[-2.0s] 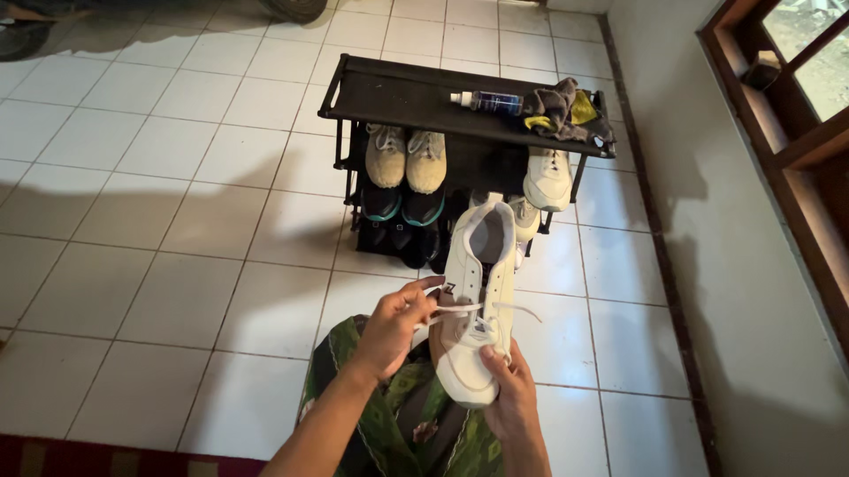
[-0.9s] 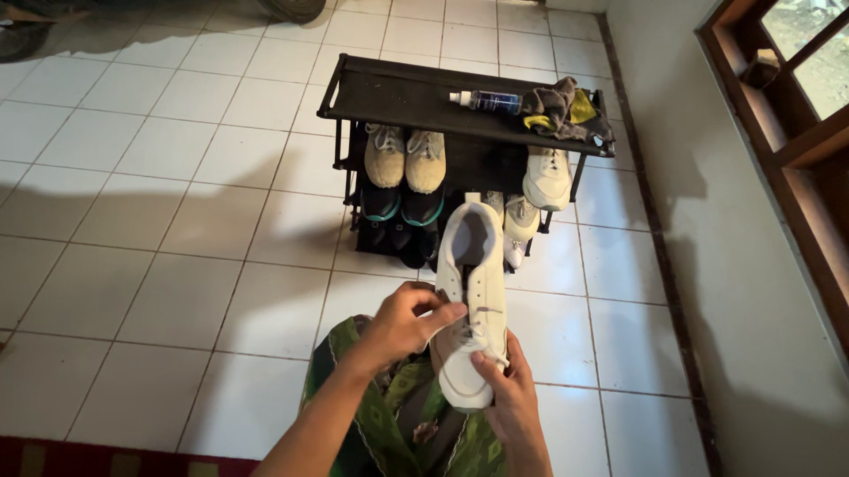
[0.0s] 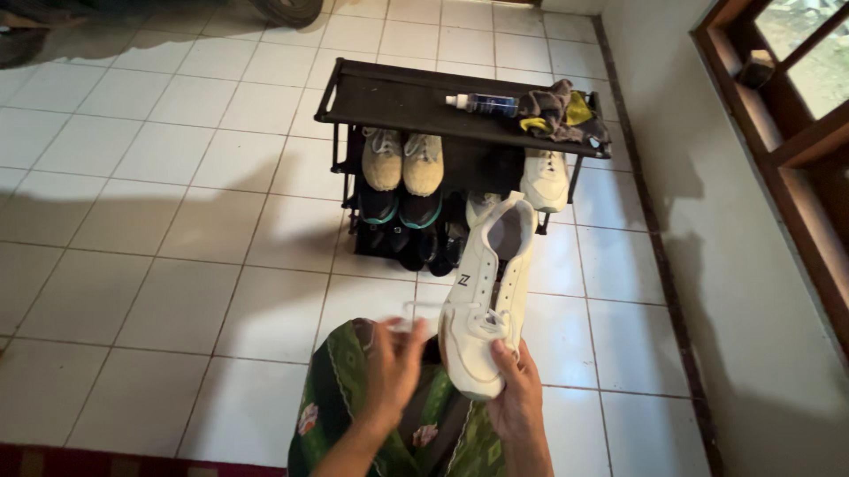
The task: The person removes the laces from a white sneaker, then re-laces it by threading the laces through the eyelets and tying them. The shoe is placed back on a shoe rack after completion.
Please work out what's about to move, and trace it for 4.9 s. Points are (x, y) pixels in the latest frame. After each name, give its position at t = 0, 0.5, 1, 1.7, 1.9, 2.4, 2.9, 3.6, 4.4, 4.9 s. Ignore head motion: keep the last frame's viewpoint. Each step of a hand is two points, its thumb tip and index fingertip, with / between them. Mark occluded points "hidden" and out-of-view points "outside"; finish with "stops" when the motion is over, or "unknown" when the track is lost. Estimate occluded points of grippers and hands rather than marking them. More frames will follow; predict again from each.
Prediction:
white sneaker with black logo: (486, 298) (460, 303) (452, 303) (463, 304) (464, 306) (460, 298) (458, 299) (451, 295) stops
white shoelace: (444, 313) (454, 322) (463, 327) (468, 330) (468, 330) (468, 320) (465, 326) (463, 321) stops
left hand: (420, 326)/(403, 324) (462, 340)/(448, 324) (455, 346)/(425, 332) (447, 334)/(444, 325) (451, 334)/(438, 323) (445, 330)/(435, 319) (452, 336)/(428, 320) (446, 330)/(423, 317) stops
right hand: (498, 343)/(490, 326) (500, 333)/(477, 328) (484, 335)/(487, 324) (480, 332)/(479, 336) (482, 330)/(480, 333) (490, 325)/(487, 325) (474, 324)/(474, 326) (471, 322)/(477, 313) (470, 318)/(474, 314) (487, 317)/(491, 306)

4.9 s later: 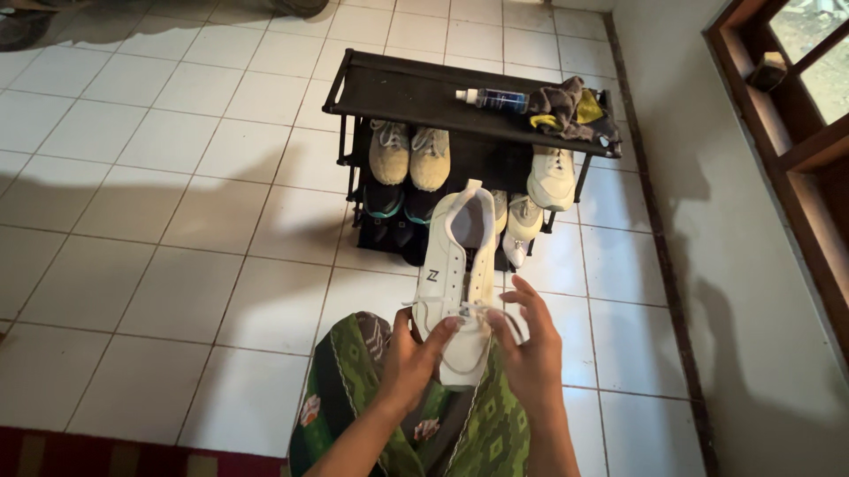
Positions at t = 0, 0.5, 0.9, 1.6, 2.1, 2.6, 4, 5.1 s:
left hand: (451, 321)/(433, 309) (448, 319)/(439, 308) (457, 324)/(435, 308) (458, 324)/(433, 308) (446, 321)/(428, 312) (451, 322)/(434, 308) (469, 324)/(463, 297) (466, 318)/(453, 320)
right hand: (495, 313)/(499, 303) (509, 311)/(502, 309) (483, 322)/(490, 311) (480, 325)/(487, 309) (503, 315)/(500, 318) (489, 317)/(487, 309) (483, 342)/(491, 317) (479, 349)/(487, 321)

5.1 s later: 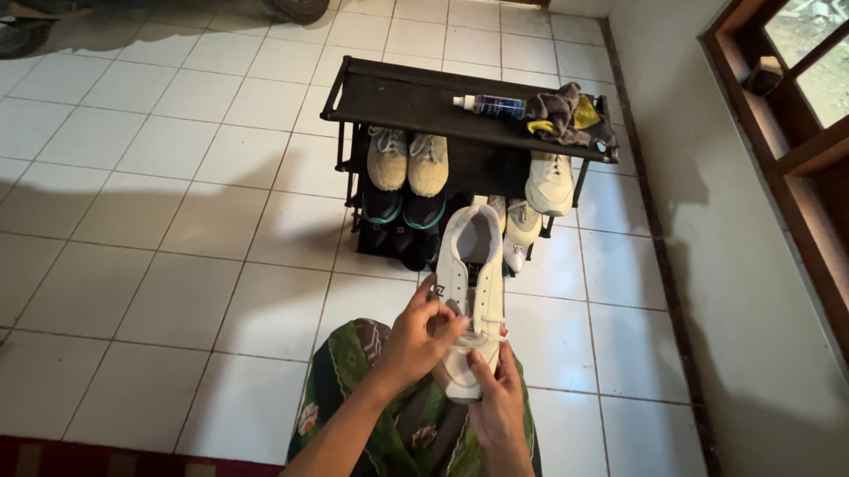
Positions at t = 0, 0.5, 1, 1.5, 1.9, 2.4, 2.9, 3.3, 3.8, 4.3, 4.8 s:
white shoelace: (474, 331) (463, 324) (479, 328) (476, 326) (471, 317) (475, 317) (469, 317) (481, 319) (468, 320) (491, 322) (464, 310)
left hand: (465, 322)/(452, 325) (449, 316)/(448, 327) (467, 322)/(458, 324) (459, 301)/(453, 335) (448, 312)/(453, 321) (473, 320)/(457, 315) (450, 287)/(451, 314) (461, 312)/(451, 325) (433, 299)/(445, 310) (481, 331)/(450, 324) (444, 303)/(439, 315)
right hand: (478, 354)/(486, 325) (483, 350)/(487, 325) (478, 350)/(491, 319) (485, 350)/(499, 318) (493, 347)/(502, 317) (489, 346)/(504, 315) (490, 347)/(508, 312) (485, 343)/(501, 310) (493, 345)/(504, 314) (483, 348)/(501, 311) (494, 342)/(505, 311)

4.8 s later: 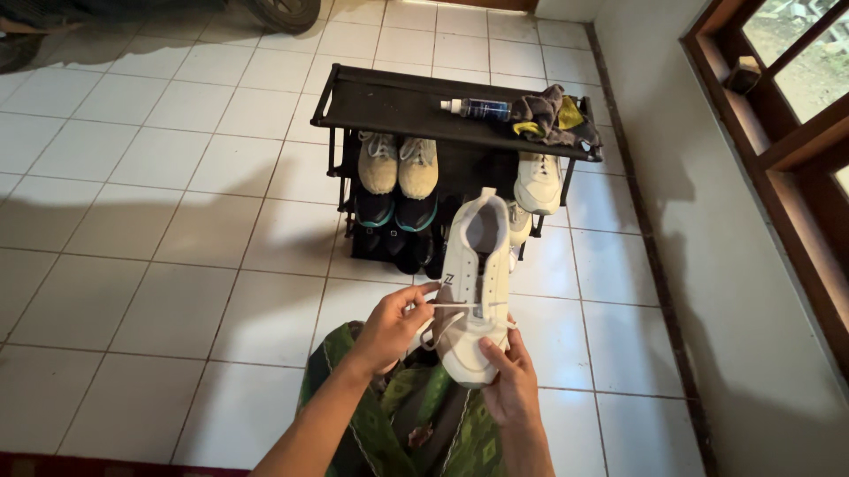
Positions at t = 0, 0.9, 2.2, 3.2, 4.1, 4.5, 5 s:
white sneaker with black logo: (475, 289) (486, 255) (463, 232) (464, 231) (463, 222) stops
white shoelace: (454, 311) (446, 286) (466, 260) (466, 262) (467, 253) (492, 257) (473, 255)
left hand: (433, 305)/(429, 317) (433, 252)/(436, 249) (450, 265)/(419, 249) (450, 273)/(427, 256) (448, 261)/(422, 242) (442, 254)/(424, 236) (440, 258)/(419, 241)
right hand: (485, 343)/(495, 312) (495, 303)/(496, 280) (477, 260)/(489, 256) (481, 259)/(484, 268) (482, 256)/(484, 266) (519, 244)/(514, 249) (481, 248)/(481, 259)

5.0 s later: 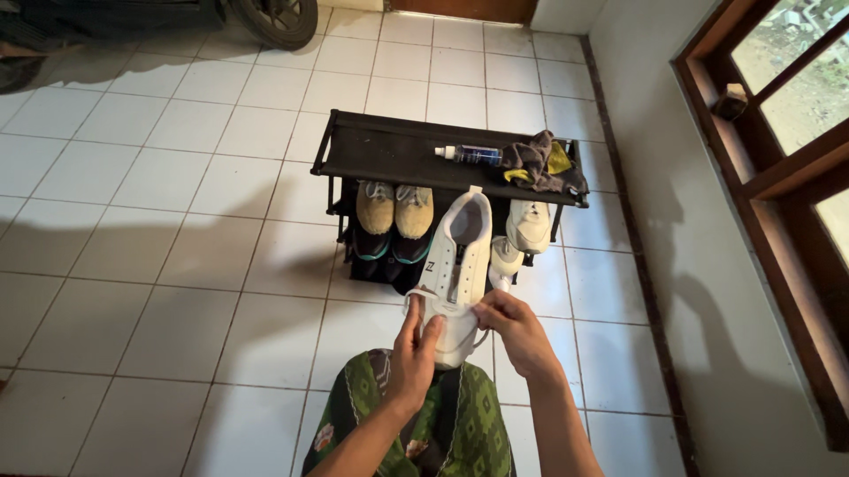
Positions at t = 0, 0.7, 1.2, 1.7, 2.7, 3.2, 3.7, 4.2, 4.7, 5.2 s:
white sneaker with black logo: (454, 281) (456, 282) (455, 283) (455, 278) (459, 272) (458, 284) (460, 286) (459, 280) (464, 290) (439, 292)
white shoelace: (468, 311) (495, 318) (464, 314) (486, 311) (488, 302) (485, 315) (481, 321) (492, 330) (483, 342) (526, 351)
left hand: (437, 318)/(416, 294) (440, 321)/(421, 294) (441, 322)/(417, 296) (438, 319)/(422, 290) (442, 312)/(430, 281) (438, 321)/(422, 296) (442, 328)/(427, 298) (437, 326)/(421, 294) (445, 336)/(428, 300) (425, 333)/(395, 310)
right hand: (477, 305)/(476, 315) (530, 310)/(528, 316) (469, 318)/(477, 306) (505, 313)/(507, 316) (508, 301)/(501, 306) (498, 311)/(495, 318) (492, 311)/(487, 317) (509, 314)/(508, 318) (486, 323)/(484, 334) (549, 310)/(540, 310)

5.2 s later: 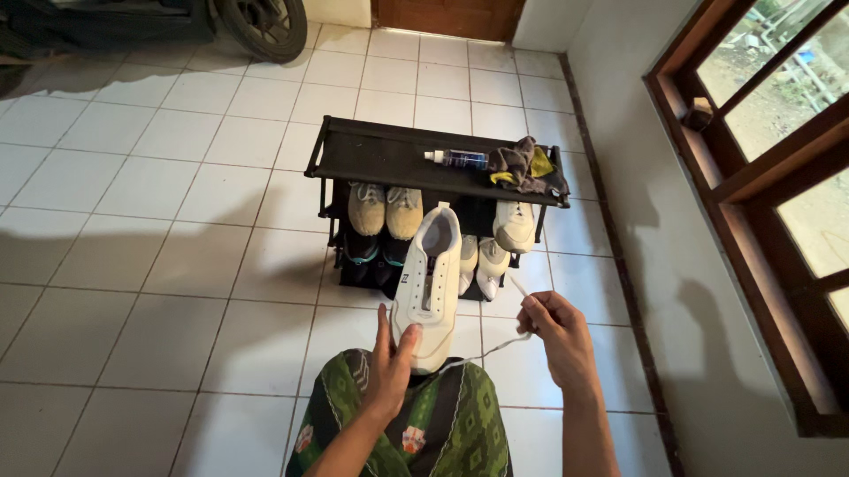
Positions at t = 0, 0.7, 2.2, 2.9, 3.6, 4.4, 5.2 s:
white sneaker with black logo: (427, 289) (442, 274) (459, 228) stops
white shoelace: (511, 341) (454, 349) (469, 288) (512, 297) (441, 301) (449, 248) (449, 243)
left hand: (414, 326)/(384, 307) (428, 308)/(412, 294) (442, 237)/(427, 240) (437, 318)/(436, 328) (426, 257)/(433, 262) (402, 243)/(408, 244) (421, 260)/(410, 246)
right hand: (532, 300)/(523, 302) (456, 324)/(459, 318) (497, 247)/(497, 245) (606, 265)/(602, 258) (453, 325)/(438, 325) (494, 260)/(492, 256) (468, 263)/(479, 246)

